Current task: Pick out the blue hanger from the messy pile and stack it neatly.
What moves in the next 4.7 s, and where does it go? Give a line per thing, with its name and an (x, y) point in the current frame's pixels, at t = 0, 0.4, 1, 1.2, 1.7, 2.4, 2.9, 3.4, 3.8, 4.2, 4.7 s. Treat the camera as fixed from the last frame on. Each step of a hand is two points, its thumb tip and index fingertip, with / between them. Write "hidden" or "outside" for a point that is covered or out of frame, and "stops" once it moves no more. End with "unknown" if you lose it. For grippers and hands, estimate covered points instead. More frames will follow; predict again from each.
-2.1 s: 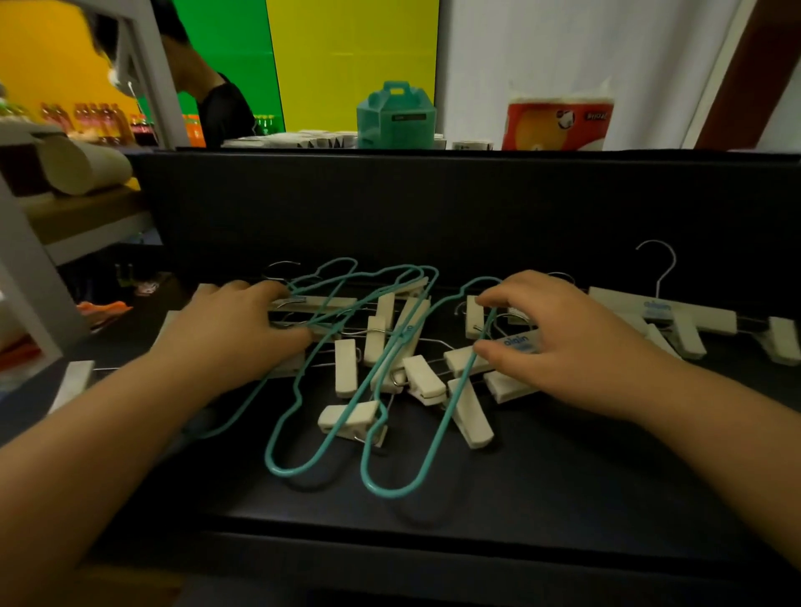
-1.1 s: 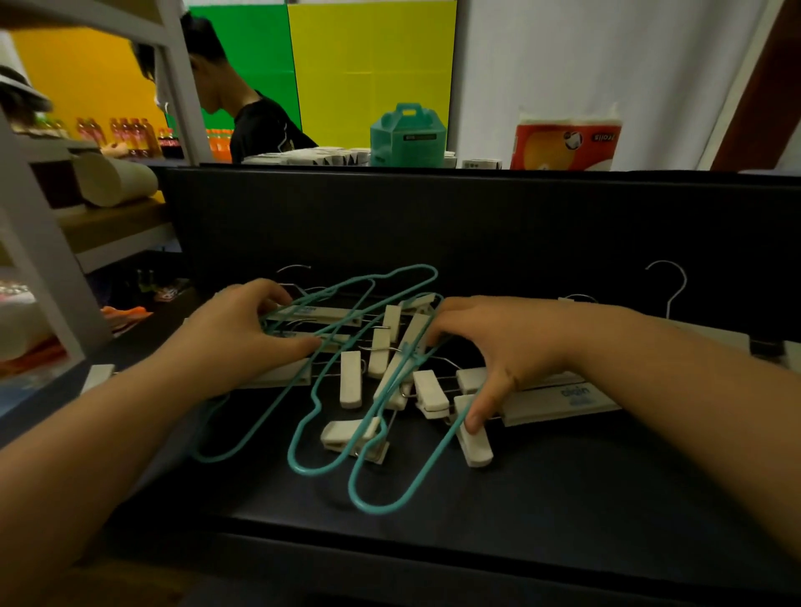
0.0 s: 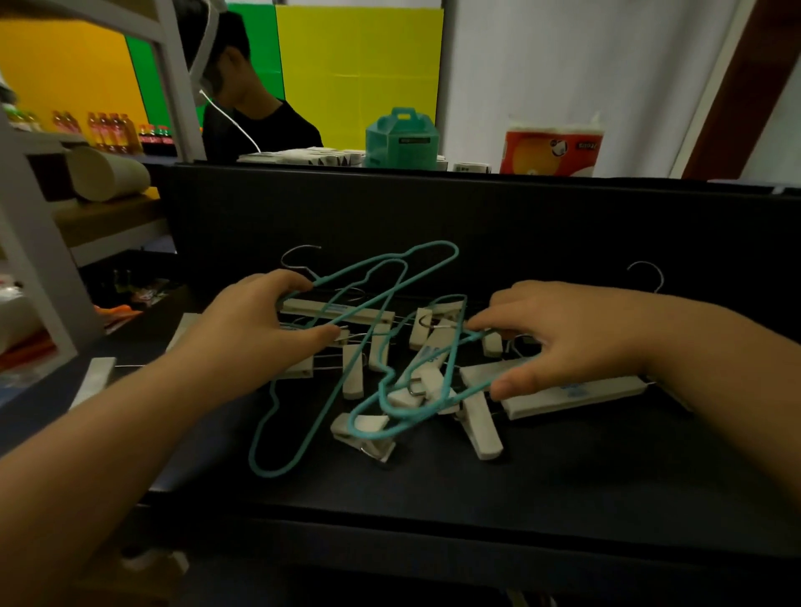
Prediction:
teal hanger: (340, 294) (356, 320) (362, 308) (380, 295) (408, 342) (477, 320) (578, 296) outside outside outside outside
teal hanger: (319, 354) (327, 360) (323, 337) (335, 326) (350, 367) (334, 359) (419, 315) (799, 364) outside outside outside
teal hanger: (476, 363) (482, 390) (483, 393) stops
left hand: (338, 327)/(313, 275) (368, 351)/(333, 305) (366, 337)/(342, 284) (373, 332)/(357, 274) (393, 390)/(398, 303) (369, 386)/(339, 287) (425, 358)/(385, 277) outside/(729, 304) outside outside outside
right hand: (486, 389)/(457, 327) (491, 433)/(457, 340) (488, 391)/(461, 326) (474, 358)/(470, 286) (440, 380)/(430, 285) (503, 338)/(514, 272) (609, 337)/(621, 263) outside outside outside outside

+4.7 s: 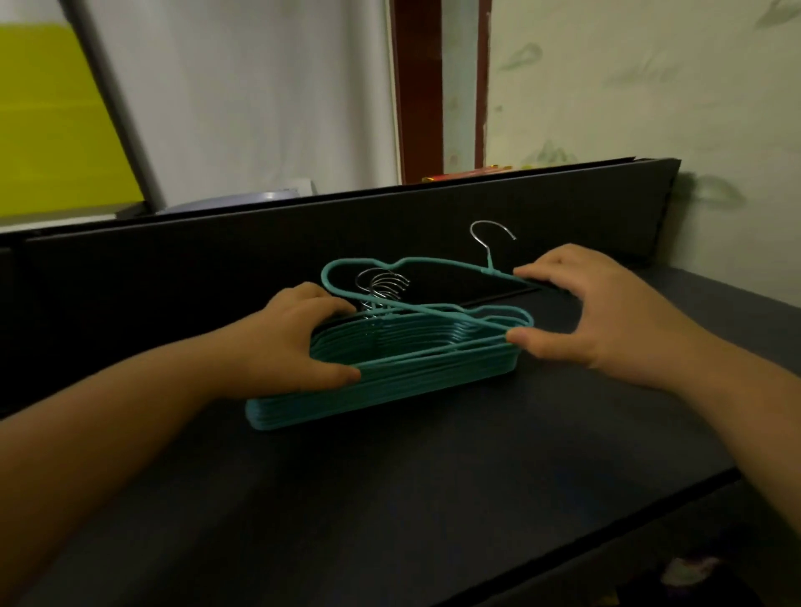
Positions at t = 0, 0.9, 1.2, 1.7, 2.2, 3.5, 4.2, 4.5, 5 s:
teal hanger: (473, 298) (483, 305) (439, 309) (396, 329) (384, 337) hidden hidden hidden hidden
teal hanger: (382, 338) (398, 336) (398, 337) hidden hidden hidden hidden hidden hidden
left hand: (361, 377)/(364, 305) (389, 374)/(375, 306) (351, 390)/(311, 297) (333, 387)/(295, 301) (233, 408)/(182, 340) unknown
right hand: (510, 335)/(508, 270) (523, 332)/(500, 270) (471, 334)/(454, 272) (409, 356)/(397, 295) (393, 328)/(384, 281) outside outside outside outside

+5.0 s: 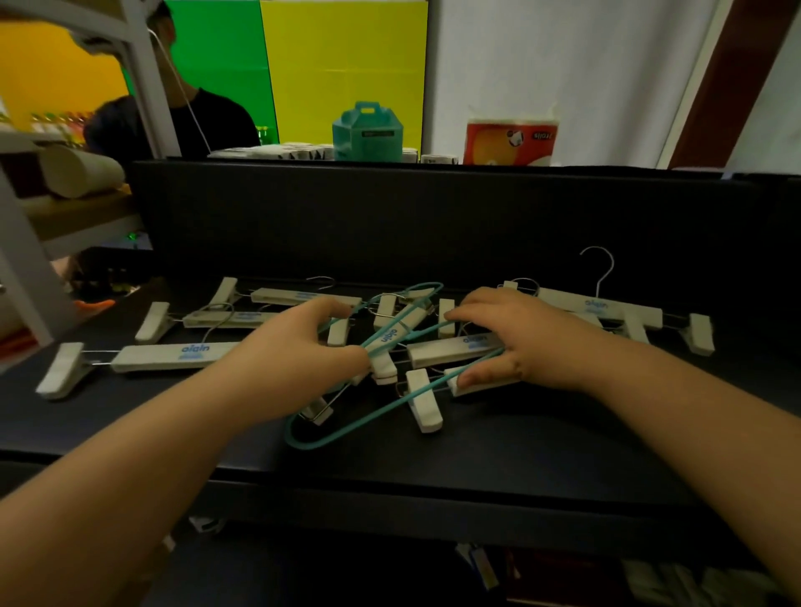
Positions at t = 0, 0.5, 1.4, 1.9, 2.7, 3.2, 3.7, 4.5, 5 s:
teal hanger: (354, 330) (352, 316) (335, 278) (386, 298) (639, 279) outside outside outside outside
teal hanger: (432, 358) (437, 359) (449, 342) (521, 349) (755, 384) outside outside outside outside
left hand: (367, 354)/(359, 299) (366, 333)/(363, 290) (321, 304)/(339, 262) (359, 354)/(367, 259) (604, 344)/(622, 258) outside outside outside outside
right hand: (451, 381)/(438, 312) (458, 384)/(444, 309) (465, 372)/(458, 292) (532, 382)/(545, 309) outside/(779, 318) outside outside outside outside

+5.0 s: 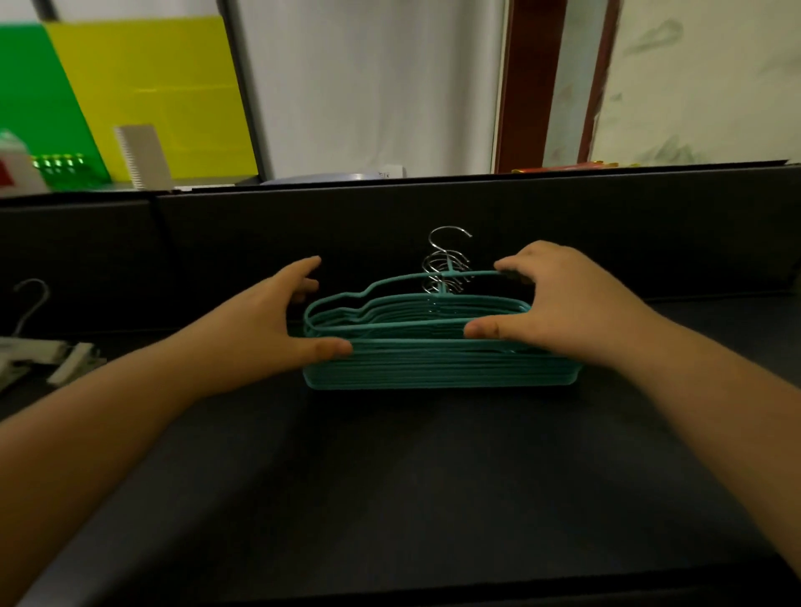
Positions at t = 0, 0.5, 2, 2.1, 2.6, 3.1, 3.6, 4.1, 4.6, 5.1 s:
teal hanger: (451, 298) (437, 314) hidden hidden hidden hidden hidden hidden hidden hidden
left hand: (347, 352)/(327, 250) (364, 357)/(368, 285) (361, 371)/(367, 322) (358, 380)/(366, 323) (361, 388)/(368, 322) (351, 395)/(366, 315) (354, 396)/(364, 323) (353, 401)/(363, 320) (415, 379)/(427, 289) (413, 373)/(424, 304)
right hand: (463, 328)/(488, 258) (462, 354)/(472, 277) (542, 372)/(527, 326) (552, 377)/(536, 332) (548, 374)/(530, 330) (560, 385)/(529, 325) (560, 389)/(528, 324) (564, 394)/(528, 323) (493, 385)/(460, 302) (481, 373)/(461, 308)

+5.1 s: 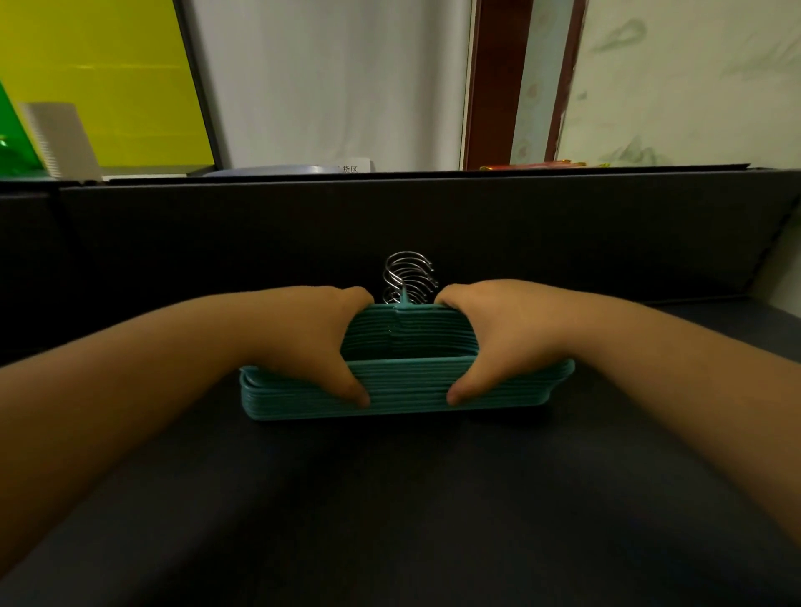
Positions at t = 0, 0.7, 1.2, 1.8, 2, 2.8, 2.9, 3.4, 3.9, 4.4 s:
stack of teal hangers: (404, 362) (431, 360) (436, 362) (431, 360) (431, 361) (421, 360) (418, 359) (403, 354) (392, 357) (388, 360)
left hand: (369, 399)/(383, 316) (367, 399)/(384, 317) (363, 400)/(375, 319) (354, 398)/(373, 319) (355, 400)/(374, 319) (343, 402)/(360, 291) (343, 404)/(359, 316) (348, 399)/(362, 315) (297, 327)/(308, 326) (315, 367)/(318, 349)
right hand: (446, 397)/(424, 320) (389, 318)/(401, 315) (388, 327)/(400, 336) (392, 309)/(399, 307) (383, 310)/(397, 311) (450, 389)/(434, 324) (469, 414)/(439, 332) (471, 398)/(441, 313) (539, 306)/(504, 318) (505, 343)/(491, 333)

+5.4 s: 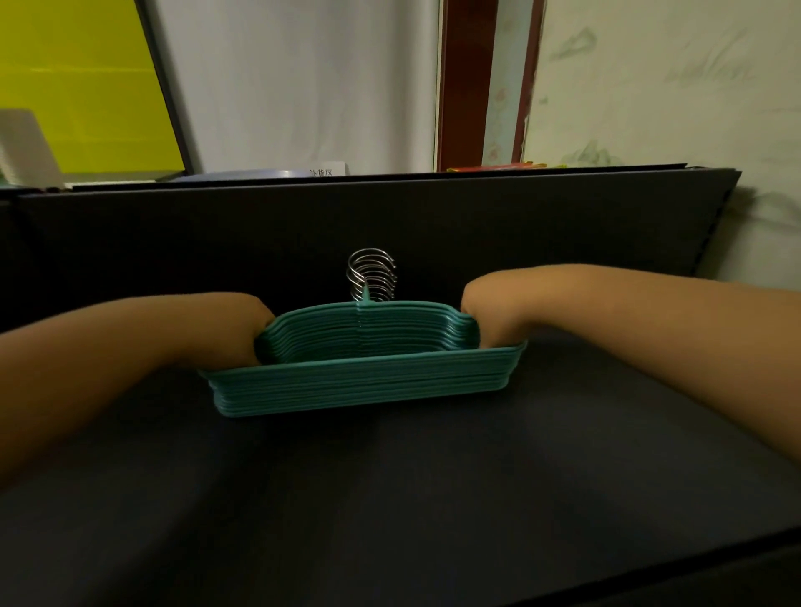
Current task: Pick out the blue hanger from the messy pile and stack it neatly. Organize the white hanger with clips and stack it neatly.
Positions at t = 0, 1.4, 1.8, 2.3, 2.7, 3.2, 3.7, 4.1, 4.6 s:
stack of teal hangers: (365, 359) (349, 358) stops
left hand: (268, 373)/(272, 366) outside unknown
right hand: (478, 355)/(480, 345) (195, 436)/(208, 361) outside outside outside outside outside outside outside

